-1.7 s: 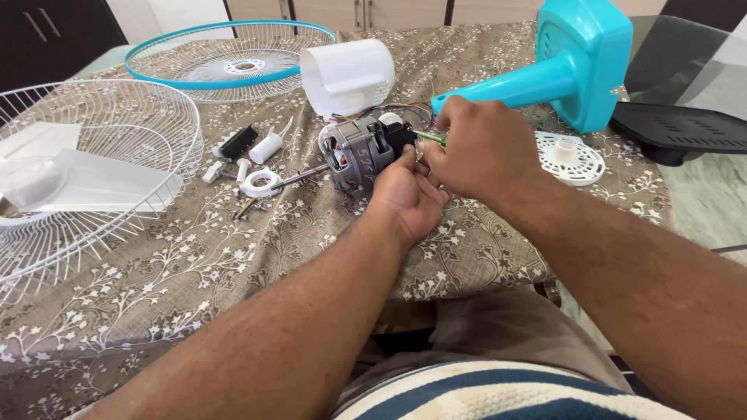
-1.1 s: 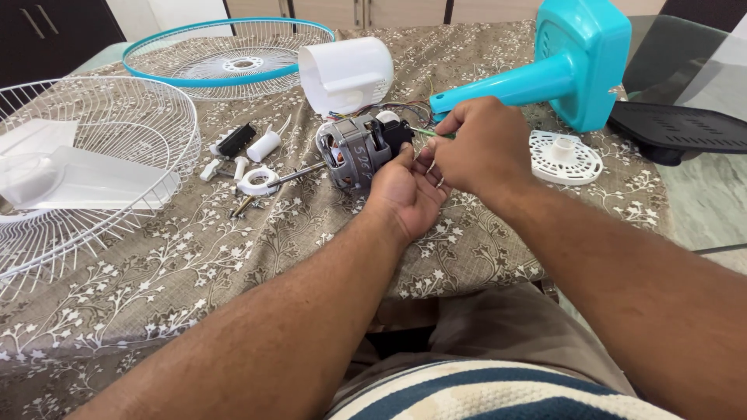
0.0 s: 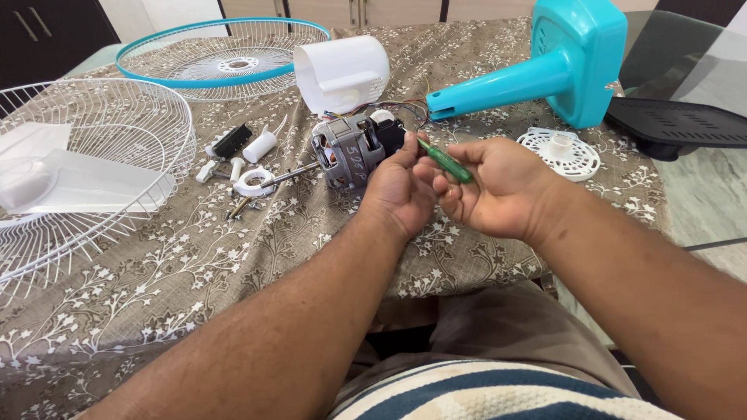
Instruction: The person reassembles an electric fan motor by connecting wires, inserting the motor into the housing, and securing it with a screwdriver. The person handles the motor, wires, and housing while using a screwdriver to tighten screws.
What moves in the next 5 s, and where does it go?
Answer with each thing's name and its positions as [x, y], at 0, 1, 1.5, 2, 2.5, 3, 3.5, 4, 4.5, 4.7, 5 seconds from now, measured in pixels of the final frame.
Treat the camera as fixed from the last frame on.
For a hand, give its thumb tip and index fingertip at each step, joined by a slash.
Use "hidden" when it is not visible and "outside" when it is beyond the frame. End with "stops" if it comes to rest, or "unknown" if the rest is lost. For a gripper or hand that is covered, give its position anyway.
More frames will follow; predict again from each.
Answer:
green-handled screwdriver: [444, 160] [436, 145] [426, 142] [439, 143] [434, 144] [424, 144] [435, 133] [427, 142] [441, 141] [435, 139] [431, 143]
left hand: [407, 140]/[422, 146] [409, 134]/[420, 140] [410, 138]/[422, 140] [408, 132]/[420, 140] [403, 128]/[423, 135] [404, 133]/[418, 138] [405, 128]/[415, 139] [400, 131]/[419, 135] stops
right hand: [451, 146]/[426, 161] [439, 121]/[441, 150] [432, 138]/[445, 147] [428, 138]/[444, 142] [415, 143]/[425, 140] [423, 137]/[441, 155] [425, 141]/[437, 132] [415, 141]/[421, 133] [422, 137]/[436, 143] [417, 139]/[430, 134] [415, 146]/[418, 135]

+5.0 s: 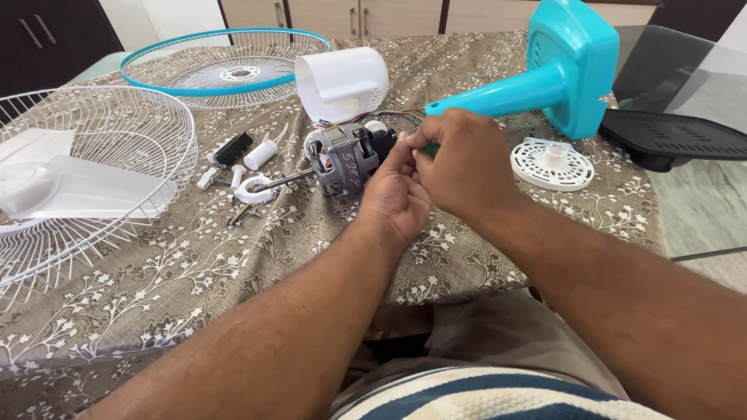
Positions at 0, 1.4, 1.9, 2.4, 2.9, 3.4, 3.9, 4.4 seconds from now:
right hand: [414, 152]/[417, 141] [412, 139]/[435, 160] [420, 150]/[433, 143] [403, 149]/[444, 135] [417, 151]/[421, 142] [412, 146]/[434, 154] [420, 154]/[415, 145] [415, 152]/[418, 143]

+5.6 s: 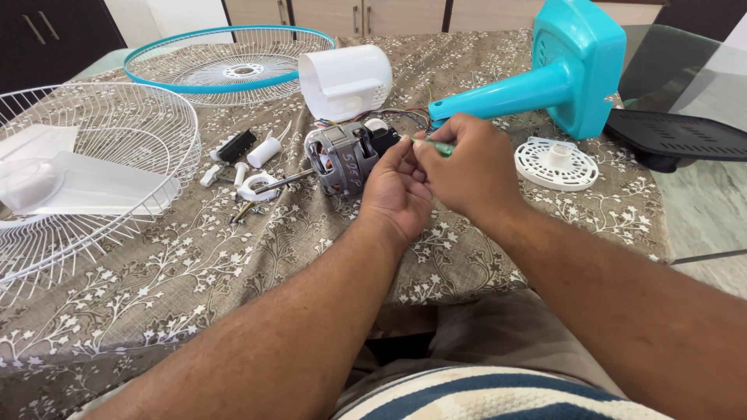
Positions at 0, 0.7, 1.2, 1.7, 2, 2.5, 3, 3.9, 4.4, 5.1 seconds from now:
green-handled screwdriver: [439, 147] [430, 148] [438, 150] [445, 154] [420, 147] [421, 148] [430, 145] [434, 147] [432, 146] [479, 147]
left hand: [404, 137]/[422, 137] [400, 134]/[416, 138] [404, 138]/[415, 142] [405, 135]/[416, 145] [408, 132]/[418, 152] [406, 135]/[417, 148] [393, 131]/[414, 146] [399, 136]/[416, 139] [401, 141]/[414, 143] [441, 150]/[460, 154]
right hand: [417, 142]/[434, 143] [417, 154]/[422, 143] [415, 147]/[433, 149] [420, 144]/[427, 152] [423, 142]/[431, 156] [427, 146]/[431, 157] [417, 145]/[427, 141] [411, 141]/[427, 141] [417, 151]/[420, 138] [491, 130]/[484, 140]

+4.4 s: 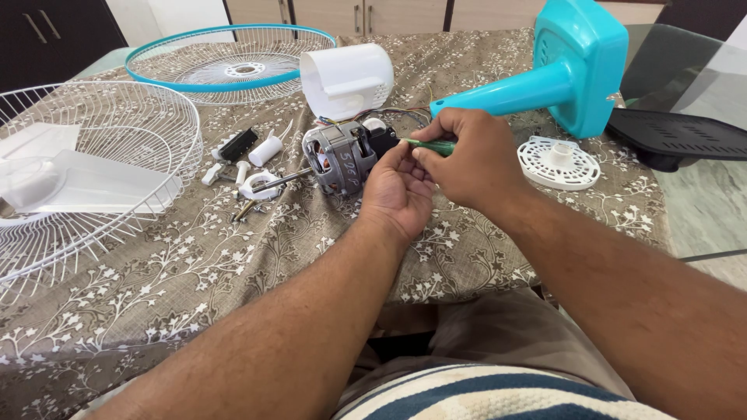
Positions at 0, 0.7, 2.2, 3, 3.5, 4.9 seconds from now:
grey metal fan motor: [344, 159] [351, 160] [364, 159] [396, 180] [394, 179] [384, 171]
green-handled screwdriver: [433, 146] [480, 147] [463, 173] [463, 190] [463, 201] hidden
left hand: [402, 141]/[415, 143] [442, 150]/[461, 154] [387, 198]/[316, 140] [395, 229]/[366, 131] [395, 225]/[364, 132] [401, 220]/[346, 137]
right hand: [418, 151]/[421, 138] [492, 130]/[485, 140] [434, 177]/[452, 165] [442, 168]/[442, 163] [443, 174]/[442, 154] [422, 174]/[441, 137]

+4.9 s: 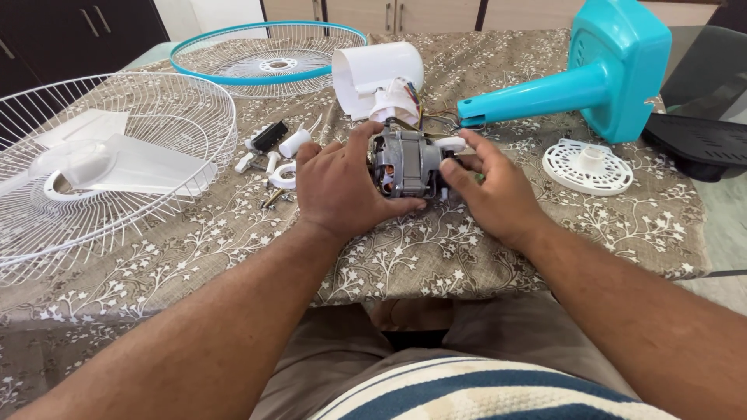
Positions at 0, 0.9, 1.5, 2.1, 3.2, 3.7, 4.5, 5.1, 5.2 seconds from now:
grey metal fan motor: [407, 163] [395, 160] [390, 168] [387, 173] [394, 165] [394, 170] [393, 169] [397, 171] [398, 174]
bundle of coloured motor wires: [426, 115] [426, 115] [426, 115] [426, 115] [426, 115] [426, 115] [399, 116] [409, 110] [412, 112]
left hand: [421, 211]/[372, 127] [412, 193]/[351, 138] [339, 199]/[339, 179] [359, 210]/[361, 203] [402, 156]/[379, 177] [396, 185]/[346, 167] [348, 138]/[341, 142] [389, 117]/[387, 111] [385, 123]/[391, 104]
right hand: [446, 167]/[466, 132] [427, 198]/[459, 171] [456, 171]/[471, 179] [447, 184]/[468, 188] [447, 184]/[466, 186] [456, 167]/[468, 170] [428, 169]/[447, 168] [429, 169]/[449, 167] [425, 175]/[451, 155]

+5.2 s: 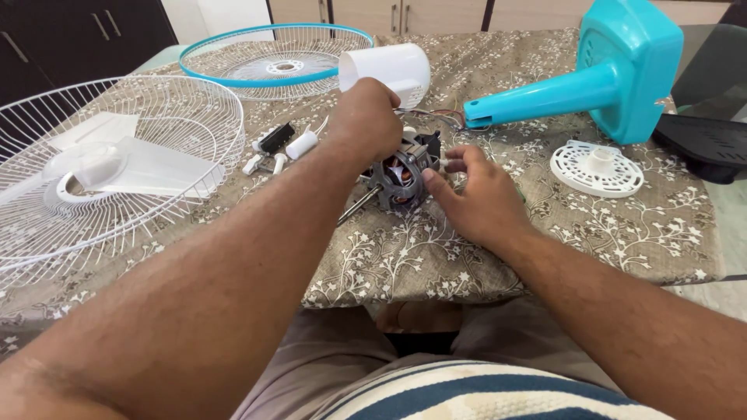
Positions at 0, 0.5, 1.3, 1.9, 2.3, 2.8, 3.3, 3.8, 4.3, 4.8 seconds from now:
grey metal fan motor: [402, 175] [398, 173] [405, 193] [403, 191] [401, 194] [402, 193] [403, 195] [410, 194] stops
bundle of coloured motor wires: [414, 113] [407, 115] [448, 138] [437, 142] [439, 145] [442, 141] [455, 138] [465, 138] [462, 138] [447, 130]
left hand: [389, 124]/[395, 105] [368, 131]/[360, 131] [437, 139]/[443, 140] [436, 118]/[439, 128] [430, 124]/[434, 140] [434, 145]/[443, 126] [450, 139]/[460, 122] [447, 151]/[446, 130] [451, 168]/[449, 155] [445, 157]/[435, 146]
right hand: [429, 176]/[455, 155] [427, 181]/[457, 150] [468, 156]/[459, 176] [439, 160]/[445, 148] [453, 156]/[456, 150] [453, 159]/[460, 159] [442, 160]/[460, 156] [463, 150]/[467, 140] [466, 142]/[464, 139] [455, 161]/[459, 133]

